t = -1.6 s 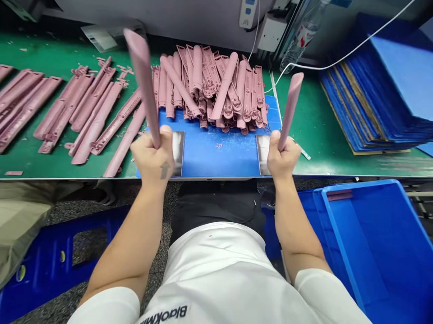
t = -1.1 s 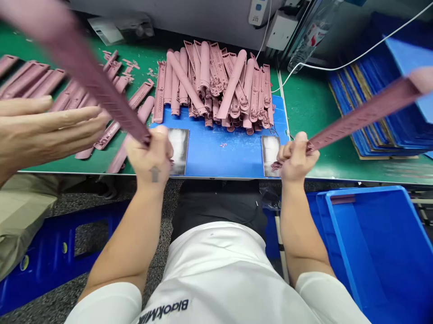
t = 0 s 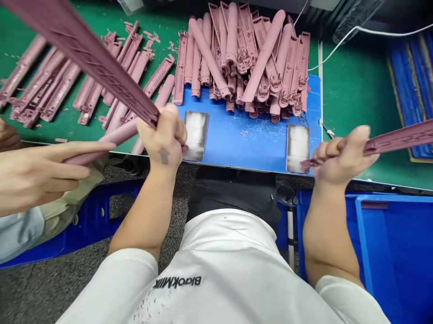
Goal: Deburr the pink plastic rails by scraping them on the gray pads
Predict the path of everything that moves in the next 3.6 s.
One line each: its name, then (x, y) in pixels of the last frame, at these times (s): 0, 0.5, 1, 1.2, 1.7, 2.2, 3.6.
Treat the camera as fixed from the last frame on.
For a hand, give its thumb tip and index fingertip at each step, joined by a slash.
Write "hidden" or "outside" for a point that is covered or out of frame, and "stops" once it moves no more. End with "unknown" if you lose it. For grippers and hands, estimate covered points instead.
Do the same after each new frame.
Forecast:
pink plastic rail: (95, 61) (98, 70) (111, 85) (113, 89) (172, 128) (105, 118) (114, 48)
pink plastic rail: (386, 143) (389, 149) (398, 140) (398, 141) (381, 148) (428, 162) (393, 126)
left hand: (180, 96)/(163, 133) (179, 103)/(163, 138) (185, 109)/(165, 139) (186, 109)/(164, 139) (186, 148)/(184, 159) (171, 133)/(173, 123) (191, 65)/(175, 108)
right hand: (361, 122)/(351, 154) (363, 122)/(349, 154) (374, 124)/(351, 155) (374, 125)/(350, 156) (328, 161)/(325, 175) (364, 162)/(353, 147) (388, 87)/(349, 131)

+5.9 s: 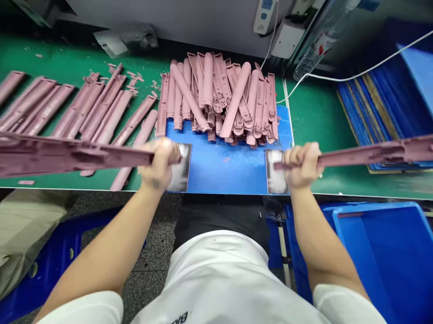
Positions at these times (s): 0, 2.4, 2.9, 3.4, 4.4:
pink plastic rail: (85, 156) (140, 106) (180, 89) (206, 78) (206, 78)
pink plastic rail: (362, 155) (334, 154) (255, 74) (220, 89) (220, 89)
pink plastic rail: (135, 148) (135, 148) (135, 148) (135, 148) (142, 120)
left hand: (177, 126)/(164, 153) (174, 140)/(158, 164) unknown
right hand: (315, 133)/(303, 155) (295, 154)/(302, 174) (229, 63)/(235, 53) (157, 126)/(159, 119) (123, 148)/(140, 145)

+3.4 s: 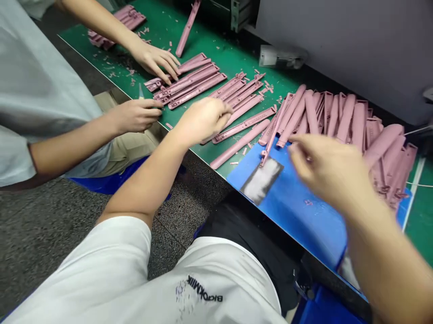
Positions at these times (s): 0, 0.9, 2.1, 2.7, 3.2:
pink plastic rail: (240, 144) (302, 148) outside outside outside
pink plastic rail: (245, 125) (245, 125) (290, 85) (283, 138) (273, 125)
left hand: (225, 115)/(230, 114) (241, 174)/(245, 154) (286, 106)/(275, 111) (316, 162)/(278, 163) (314, 139)/(281, 158)
right hand: (289, 148)/(286, 139) (277, 162)/(268, 156) (419, 292)/(422, 292) outside outside

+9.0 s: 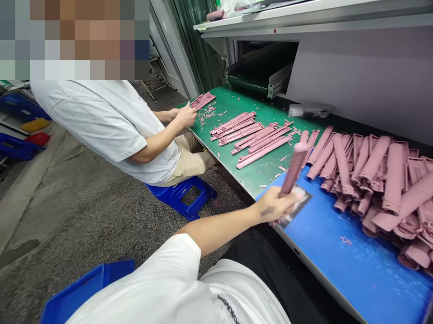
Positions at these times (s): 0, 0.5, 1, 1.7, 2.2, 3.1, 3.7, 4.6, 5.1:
pink plastic rail: (292, 173) (269, 224) (293, 205) (318, 150) (288, 164) (314, 158) (329, 154) (281, 192) (263, 209)
left hand: (311, 194)/(284, 205) (316, 227)/(283, 225) (300, 212)/(301, 200) (338, 172)/(306, 185) (323, 171)/(296, 186) unknown

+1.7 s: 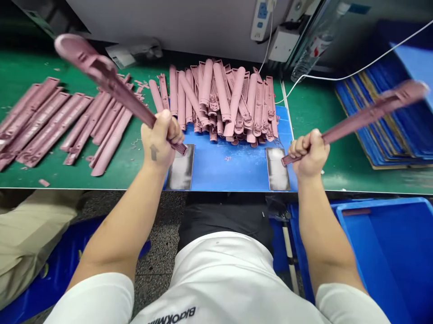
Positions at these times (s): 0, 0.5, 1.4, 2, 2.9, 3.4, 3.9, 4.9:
pink plastic rail: (359, 120) (344, 153) (326, 99) (324, 106) (326, 178) (328, 199) (332, 230) (291, 105)
pink plastic rail: (122, 93) (115, 132) (150, 106) (166, 94) (134, 170) (119, 210) (173, 159) (233, 104)
left hand: (164, 109)/(166, 141) (163, 116)/(160, 149) unknown
right hand: (317, 133)/(310, 154) (305, 130)/(309, 156) (298, 112)/(299, 125) (309, 106)/(300, 128) (303, 150)/(293, 162) (295, 155)/(288, 168) (296, 169)/(289, 180) (275, 94)/(276, 90)

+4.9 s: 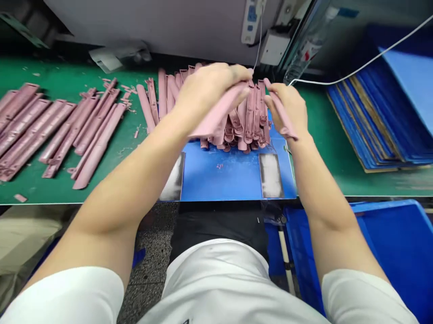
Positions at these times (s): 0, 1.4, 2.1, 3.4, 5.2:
pink plastic rail: (99, 146) (99, 146) (120, 154) (313, 180) (308, 157)
pink plastic rail: hidden (91, 164) (33, 181) outside (134, 130)
left hand: (237, 90)/(244, 82) (87, 151)/(101, 142) (66, 209)/(57, 211) (132, 162)/(127, 160) (166, 158)/(159, 182)
right hand: (264, 98)/(265, 95) (122, 172)/(128, 170) (114, 161)/(129, 160) (265, 171)/(261, 173) (277, 158)/(280, 176)

